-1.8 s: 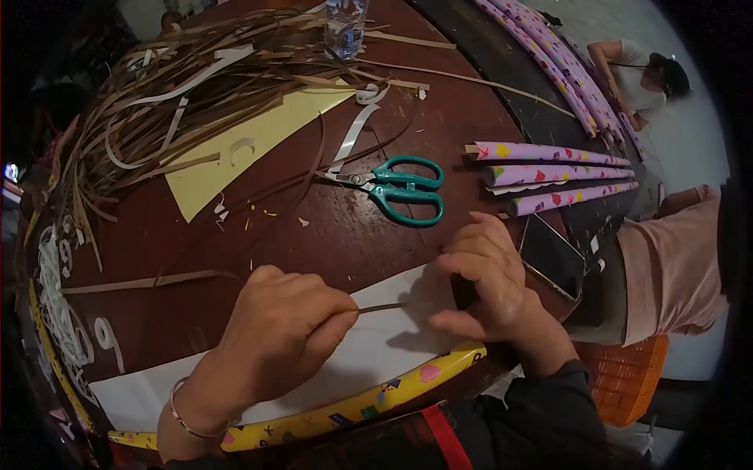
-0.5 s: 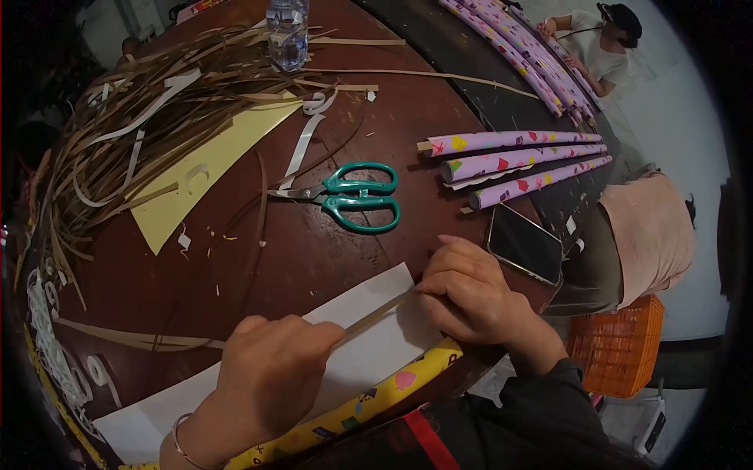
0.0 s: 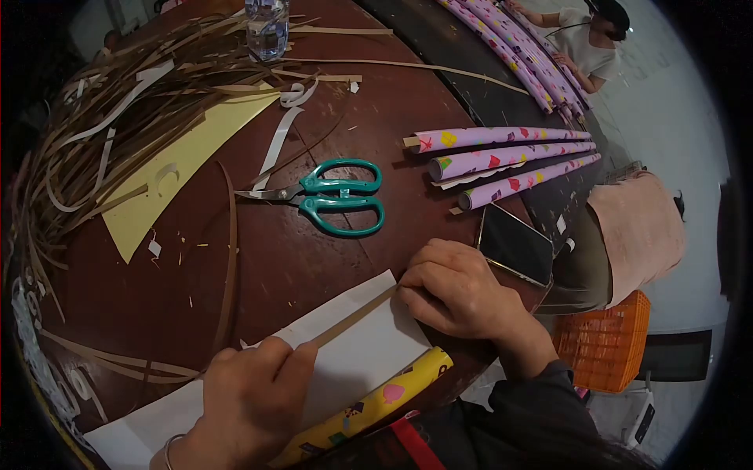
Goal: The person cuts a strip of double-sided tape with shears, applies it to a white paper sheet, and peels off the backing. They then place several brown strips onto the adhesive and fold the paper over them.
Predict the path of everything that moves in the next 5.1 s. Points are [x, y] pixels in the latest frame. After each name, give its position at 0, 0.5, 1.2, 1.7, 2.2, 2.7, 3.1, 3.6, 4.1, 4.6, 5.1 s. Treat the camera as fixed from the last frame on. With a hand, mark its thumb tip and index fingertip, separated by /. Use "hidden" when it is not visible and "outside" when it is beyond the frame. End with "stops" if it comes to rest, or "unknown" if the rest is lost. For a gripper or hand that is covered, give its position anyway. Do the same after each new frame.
long brown paper strip: [351, 321] [342, 314] [340, 310] [336, 311] [334, 313] [328, 315] [324, 318] [322, 318] [323, 317] [342, 308] [338, 310]
left hand: [296, 372]/[308, 355] [290, 370]/[303, 339] [290, 359]/[296, 336] [289, 355]/[293, 339] [283, 354]/[285, 347] [282, 348]/[279, 349] [276, 346]/[270, 350] [267, 352]/[267, 356] [267, 356]/[266, 365] [282, 355]/[294, 345] [283, 352]/[292, 349]

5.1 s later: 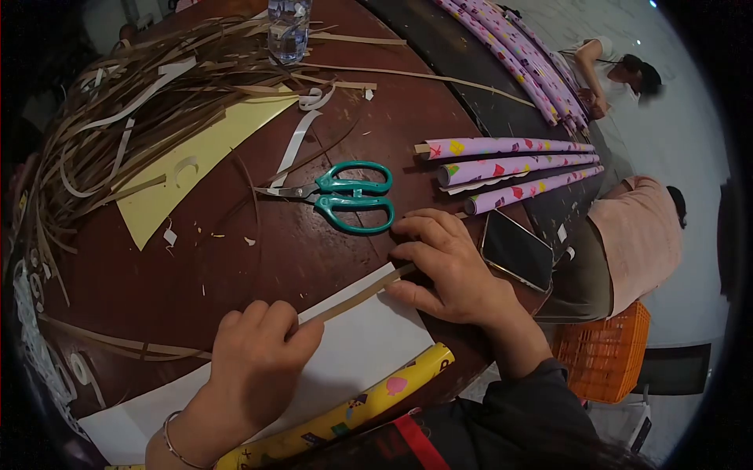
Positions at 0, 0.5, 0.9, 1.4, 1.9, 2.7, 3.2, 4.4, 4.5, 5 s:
long brown paper strip: [347, 304] [334, 310] [328, 314] [322, 317] [301, 329] [268, 355] [290, 334] [274, 342] [269, 345] [227, 367]
bunch of brown paper strips: [179, 351] [183, 351] [189, 351] [189, 350] [177, 349] [124, 352] [158, 346] [148, 352] [147, 353] [144, 374]
white tape backing strip: hidden hidden hidden hidden hidden [256, 338] [271, 328] [266, 335] [262, 339] [149, 381]
left hand: [292, 343]/[302, 340] [301, 334]/[304, 315] [301, 334]/[304, 302] [296, 342]/[294, 298] [290, 350]/[283, 328] [225, 333]/[225, 316] [260, 354]/[246, 344] [238, 335]/[237, 338] [233, 341]/[229, 343] [97, 381]/[94, 383]
right hand: [395, 288]/[399, 254] [372, 313]/[370, 273] [358, 326]/[351, 290] [365, 329]/[355, 291] [336, 358]/[319, 317] [346, 381]/[315, 349] [324, 372]/[315, 360] [319, 371]/[313, 348] [318, 370]/[311, 348] [328, 370]/[315, 347]

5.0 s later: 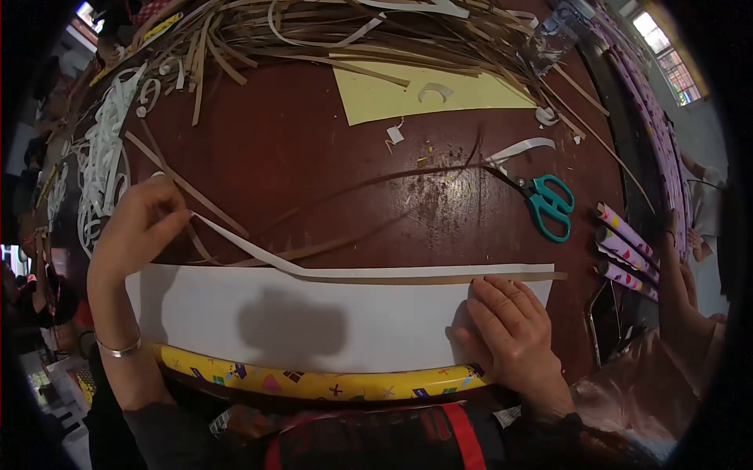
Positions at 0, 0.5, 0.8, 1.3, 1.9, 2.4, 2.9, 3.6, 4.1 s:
long brown paper strip: [365, 281] [345, 283] [355, 281] [357, 282] [351, 281] [341, 279] [333, 277] [284, 264] [289, 266]
bunch of brown paper strips: [249, 239] [249, 239] [312, 233] [289, 229] [251, 229] [243, 230] [254, 228] [278, 206] [287, 196]
white tape backing strip: [249, 248] [205, 251] [237, 228] [232, 231] hidden hidden hidden hidden [272, 249]
left hand: [182, 214]/[175, 214] [143, 183]/[141, 167] [304, 290]/[313, 281] [296, 296]/[290, 292] [265, 281]/[260, 284] [260, 275]/[250, 278] [268, 287]/[256, 292] [266, 265]/[261, 263] [251, 279]/[247, 247]
right hand: [465, 330]/[474, 305] [464, 330]/[473, 305] [464, 329]/[474, 306] [464, 332]/[474, 306] [465, 331]/[475, 306] [463, 333]/[474, 308] [468, 329]/[475, 307] [305, 284]/[300, 265] [327, 256]/[317, 245]

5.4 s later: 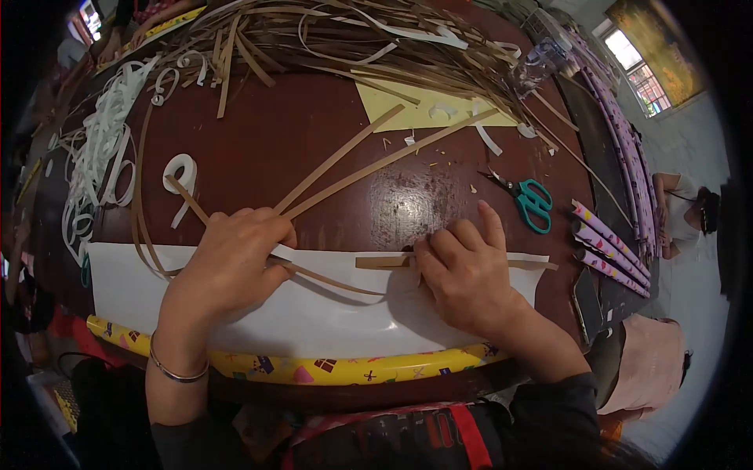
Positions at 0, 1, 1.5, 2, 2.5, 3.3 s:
long brown paper strip: [382, 263] [427, 270] [448, 274] [466, 273] [487, 273] [492, 282]
right hand: [421, 271]/[424, 255] [471, 276]/[469, 262] [491, 288]/[496, 266] [512, 284]/[517, 264] [538, 277]/[537, 267] [560, 282]/[563, 272]

